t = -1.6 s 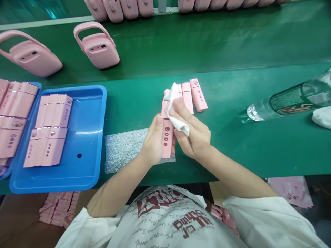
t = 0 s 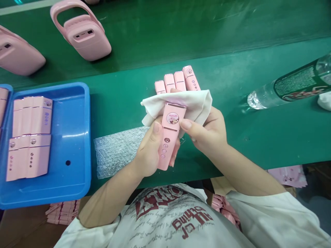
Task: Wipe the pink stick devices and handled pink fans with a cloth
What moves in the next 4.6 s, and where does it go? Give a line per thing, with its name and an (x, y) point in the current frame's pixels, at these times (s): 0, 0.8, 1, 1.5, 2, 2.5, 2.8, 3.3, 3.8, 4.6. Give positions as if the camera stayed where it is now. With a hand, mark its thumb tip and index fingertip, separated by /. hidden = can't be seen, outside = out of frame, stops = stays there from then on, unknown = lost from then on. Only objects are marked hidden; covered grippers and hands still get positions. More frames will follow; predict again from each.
pink stick device: (170, 135) (164, 133) (152, 129) (165, 134) (179, 119) (203, 104) (209, 101) (201, 105) (202, 103) (214, 107)
white cloth: (187, 105) (184, 105) (158, 106) (182, 103) (176, 98) (194, 92) (201, 90) (191, 93) (192, 88) (202, 90)
pink fan with handle: (86, 35) (86, 35) (86, 35) (86, 35) (86, 35) (102, 30) (94, 45) (97, 117) stops
pink fan with handle: (17, 54) (17, 54) (17, 54) (17, 54) (17, 54) (17, 54) (17, 54) (17, 54) (7, 35) (88, 82)
left hand: (158, 119)/(180, 128) (152, 112)/(177, 130) (144, 110)/(168, 132) (155, 114)/(177, 126) (166, 106)/(177, 122) (102, 25)/outside (67, 31)/(77, 29) (76, 117)/(78, 114) (6, 27)/outside (38, 53)/(39, 46)
right hand: (180, 121)/(170, 107) (184, 118)/(167, 103) (167, 136)/(151, 114) (194, 94)/(179, 108) (182, 99)/(180, 99) (214, 74)/(200, 76) (220, 73)/(205, 75) (201, 83)/(197, 81) (209, 72)/(198, 80) (247, 65)/(206, 73)

